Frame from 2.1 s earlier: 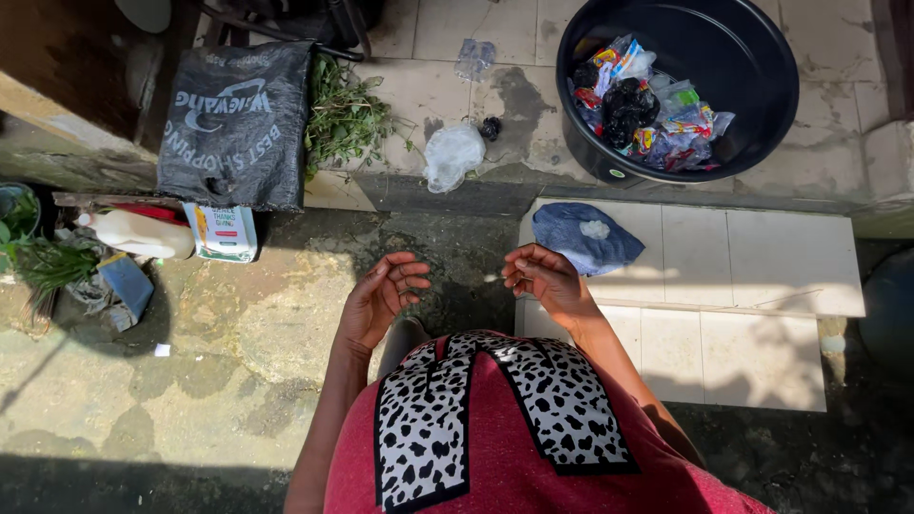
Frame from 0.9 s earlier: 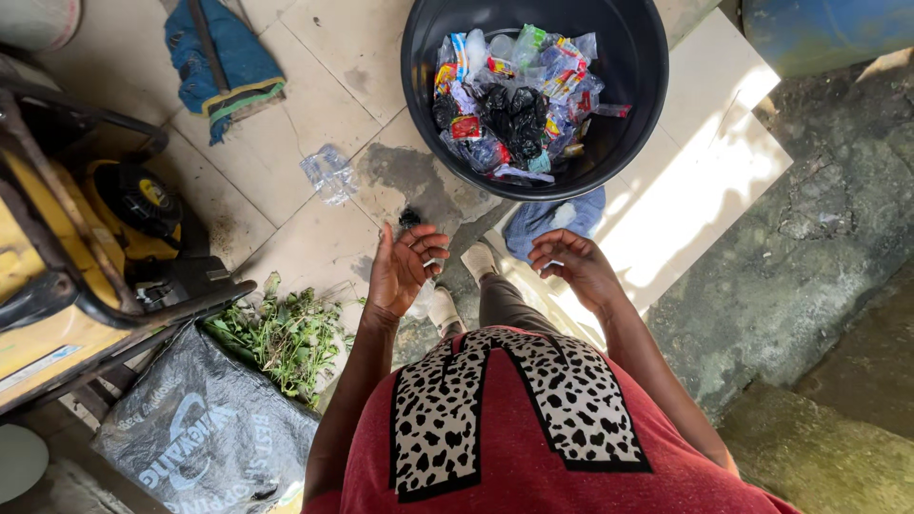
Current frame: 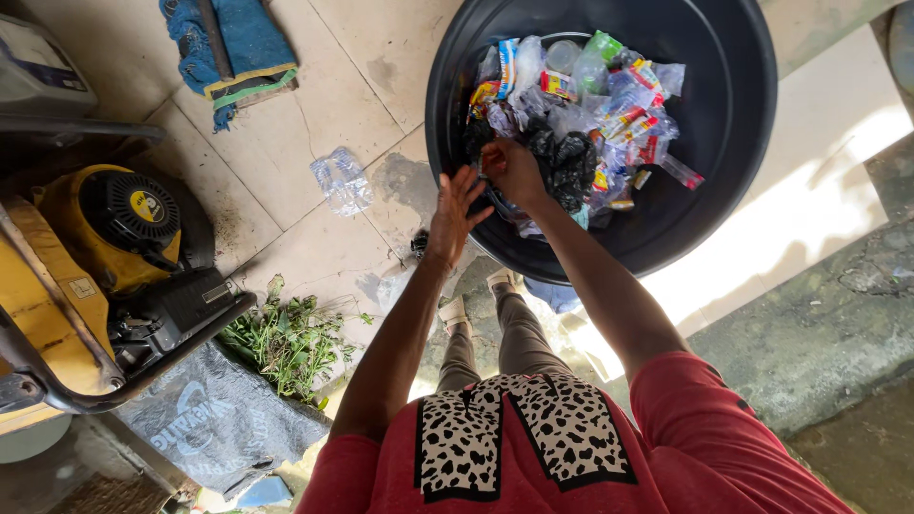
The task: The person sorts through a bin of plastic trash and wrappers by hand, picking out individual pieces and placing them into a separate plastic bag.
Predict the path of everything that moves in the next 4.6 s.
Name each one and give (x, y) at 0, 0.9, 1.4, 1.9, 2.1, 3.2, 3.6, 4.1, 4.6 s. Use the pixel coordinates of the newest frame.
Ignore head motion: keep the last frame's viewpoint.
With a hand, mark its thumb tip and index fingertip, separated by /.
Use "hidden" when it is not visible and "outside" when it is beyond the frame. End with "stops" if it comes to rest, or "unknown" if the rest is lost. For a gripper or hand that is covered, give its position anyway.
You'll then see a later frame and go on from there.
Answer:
yellow and red snack wrapper: (493, 160) (494, 128) (526, 194) (621, 284) (670, 336) outside outside outside outside
left hand: (440, 180)/(467, 167) (462, 173)/(464, 152) (521, 200)/(518, 170) (571, 257)/(584, 244) (618, 303)/(627, 289) outside outside outside outside
right hand: (488, 166)/(485, 149) (502, 130)/(504, 116) (541, 198)/(545, 191) (663, 300)/(667, 292) (721, 359)/(727, 352) outside outside outside outside

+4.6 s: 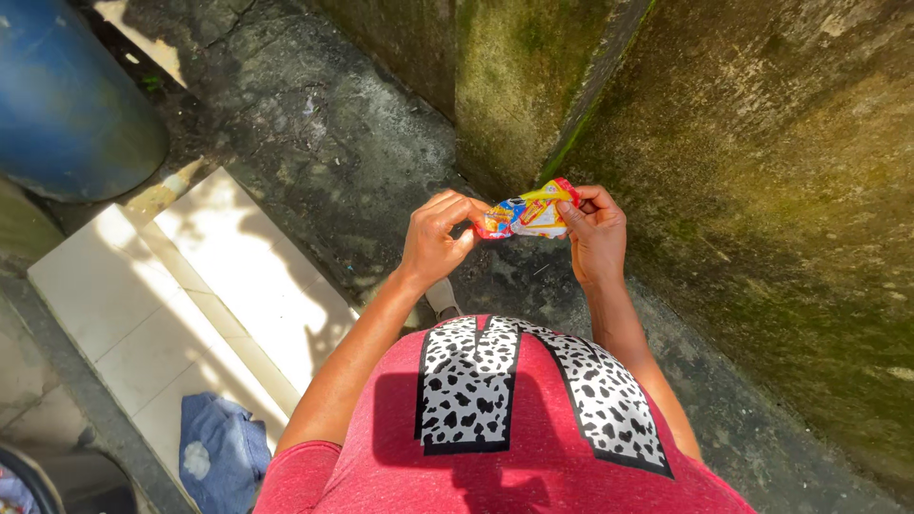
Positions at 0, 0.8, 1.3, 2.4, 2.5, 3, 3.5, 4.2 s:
yellow and red snack wrapper: (528, 214) (419, 47) outside outside outside outside outside outside
left hand: (475, 230)/(478, 224) (387, 62)/(377, 46) (344, 9)/outside outside outside outside outside outside
right hand: (562, 202)/(569, 195) (463, 38)/outside outside outside outside outside outside outside

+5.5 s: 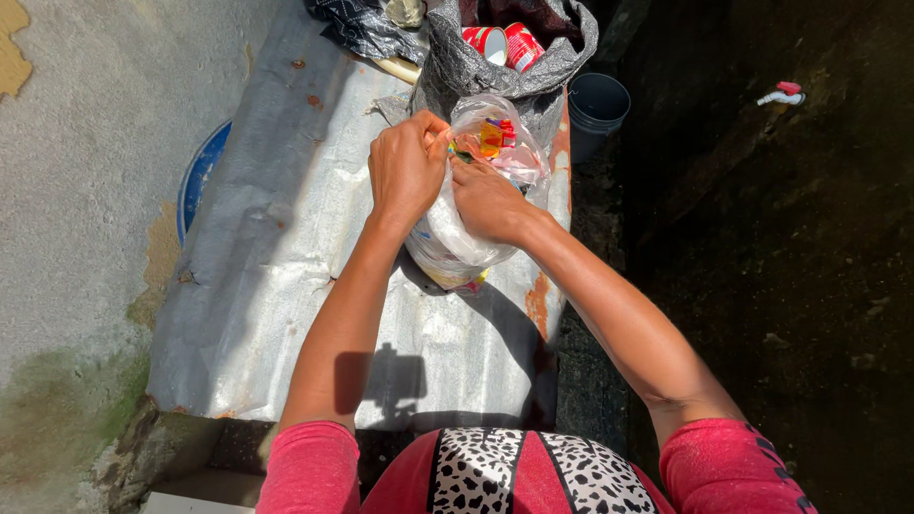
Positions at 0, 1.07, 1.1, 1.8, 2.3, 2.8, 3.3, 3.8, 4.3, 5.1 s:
yellow and red snack wrapper: (463, 153) (448, 177) (455, 183) hidden hidden hidden hidden hidden hidden hidden
left hand: (449, 132)/(443, 133) (427, 157)/(408, 133) (421, 155)/(403, 132) (534, 510)/(573, 451) outside outside outside outside outside unknown
right hand: (461, 197)/(452, 178) (488, 215)/(455, 191) (494, 218)/(461, 193) (670, 489)/(636, 456) outside outside outside outside outside outside

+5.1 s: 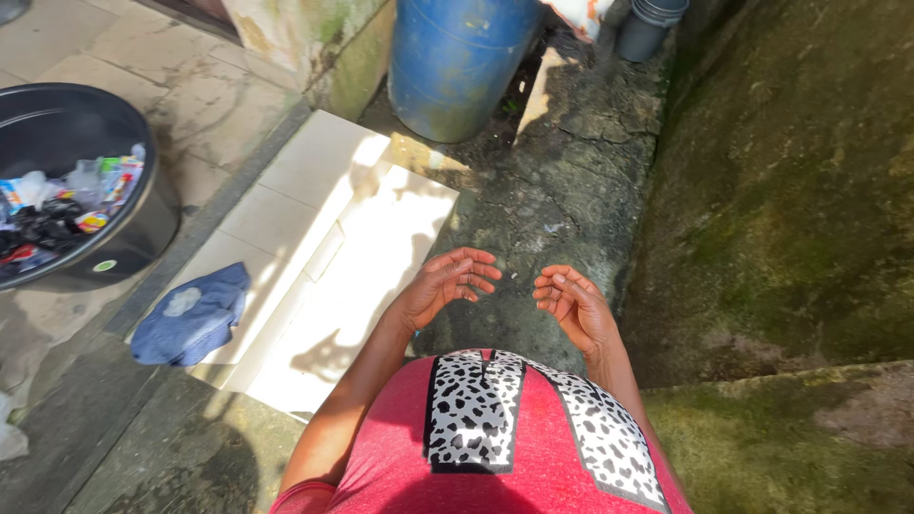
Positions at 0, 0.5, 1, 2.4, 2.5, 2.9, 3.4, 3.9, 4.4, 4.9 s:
clear plastic sachet with purple print: hidden hidden hidden hidden hidden hidden hidden hidden (78, 291) outside
left hand: (468, 259)/(489, 259) (163, 399)/(216, 375) outside outside outside outside outside outside outside outside
right hand: (557, 272)/(546, 269) (313, 375)/(311, 343) (141, 457)/(140, 448) (18, 370)/(15, 369) (18, 372)/(12, 373) outside outside (64, 288)/(75, 285) (66, 294)/(84, 285) outside

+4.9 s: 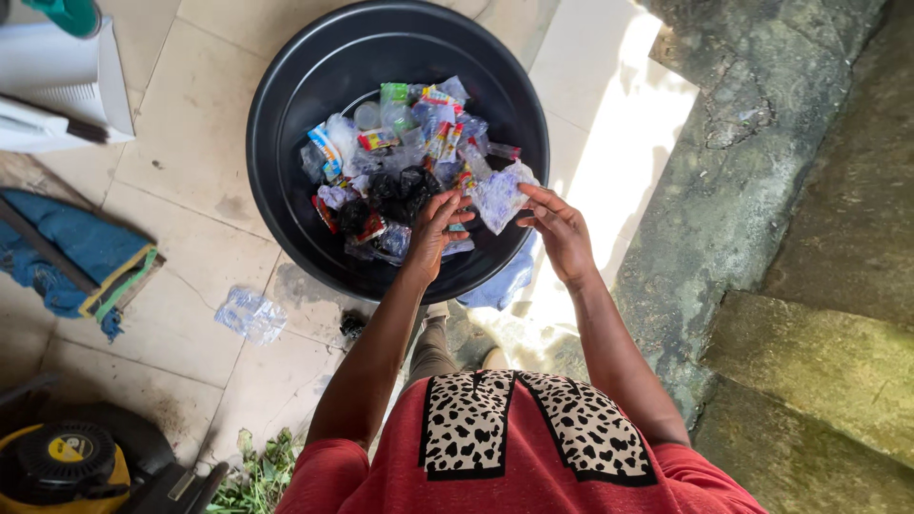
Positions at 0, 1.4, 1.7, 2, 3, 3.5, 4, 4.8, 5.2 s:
clear plastic sachet with purple print: (501, 196) outside outside outside outside outside outside outside outside
left hand: (451, 201)/(460, 195) outside/(807, 481) outside outside outside outside outside outside outside
right hand: (536, 208)/(523, 188) outside outside outside outside outside outside outside outside

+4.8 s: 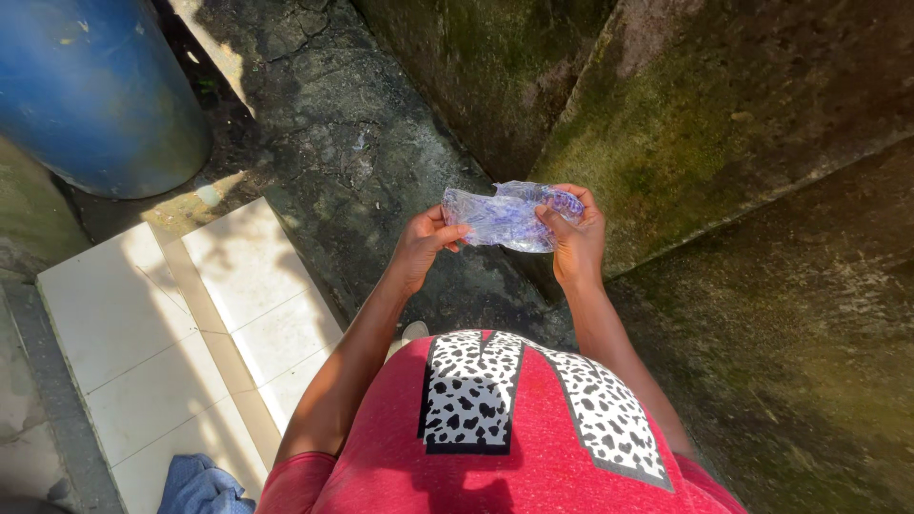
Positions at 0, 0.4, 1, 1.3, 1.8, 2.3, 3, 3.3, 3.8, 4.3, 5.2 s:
clear plastic sachet with purple print: (510, 217) (406, 112) (333, 10) outside outside outside outside outside outside outside outside
left hand: (465, 226)/(466, 222) (374, 105)/(372, 104) (315, 2)/(311, 5) outside outside outside outside outside outside outside outside
right hand: (538, 209)/(556, 190) (443, 93)/(445, 86) outside outside outside outside outside outside outside outside outside

